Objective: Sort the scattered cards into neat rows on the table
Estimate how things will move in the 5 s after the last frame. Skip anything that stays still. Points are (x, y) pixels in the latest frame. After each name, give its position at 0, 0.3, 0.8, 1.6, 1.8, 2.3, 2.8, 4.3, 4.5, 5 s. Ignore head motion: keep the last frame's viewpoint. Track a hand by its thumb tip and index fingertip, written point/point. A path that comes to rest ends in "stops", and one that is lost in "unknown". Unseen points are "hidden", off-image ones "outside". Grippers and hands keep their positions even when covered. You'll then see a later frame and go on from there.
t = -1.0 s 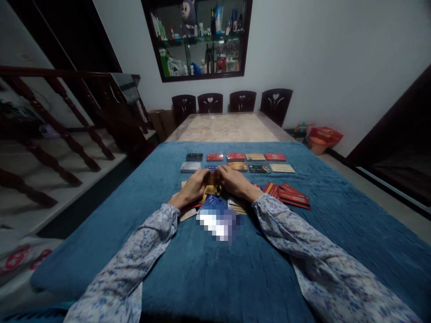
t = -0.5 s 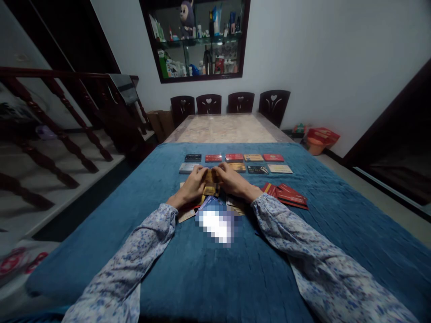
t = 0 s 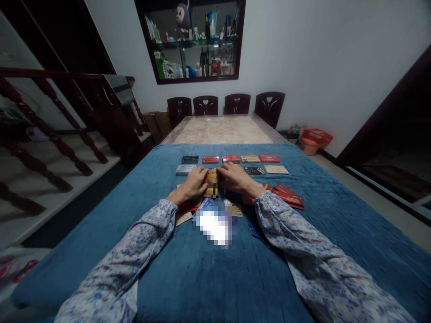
gold card: (212, 177) (218, 171) (228, 166) (230, 166) (230, 166) (231, 167) (231, 167) stops
left hand: (206, 184)/(211, 175) (211, 178)/(215, 172) (220, 171)/(224, 168) (222, 171)/(226, 170) (221, 171)/(225, 171) (222, 173)/(231, 169) (223, 174)/(231, 168) (210, 195)/(215, 194) (210, 205)/(216, 202) (215, 228)/(219, 222)
right hand: (223, 181)/(218, 175) (229, 177)/(224, 173) (236, 170)/(234, 168) (236, 170)/(234, 169) (237, 171)/(233, 170) (238, 172)/(232, 169) (234, 172)/(232, 168) (233, 188)/(226, 184) (230, 198)/(223, 195) (233, 219)/(219, 216)

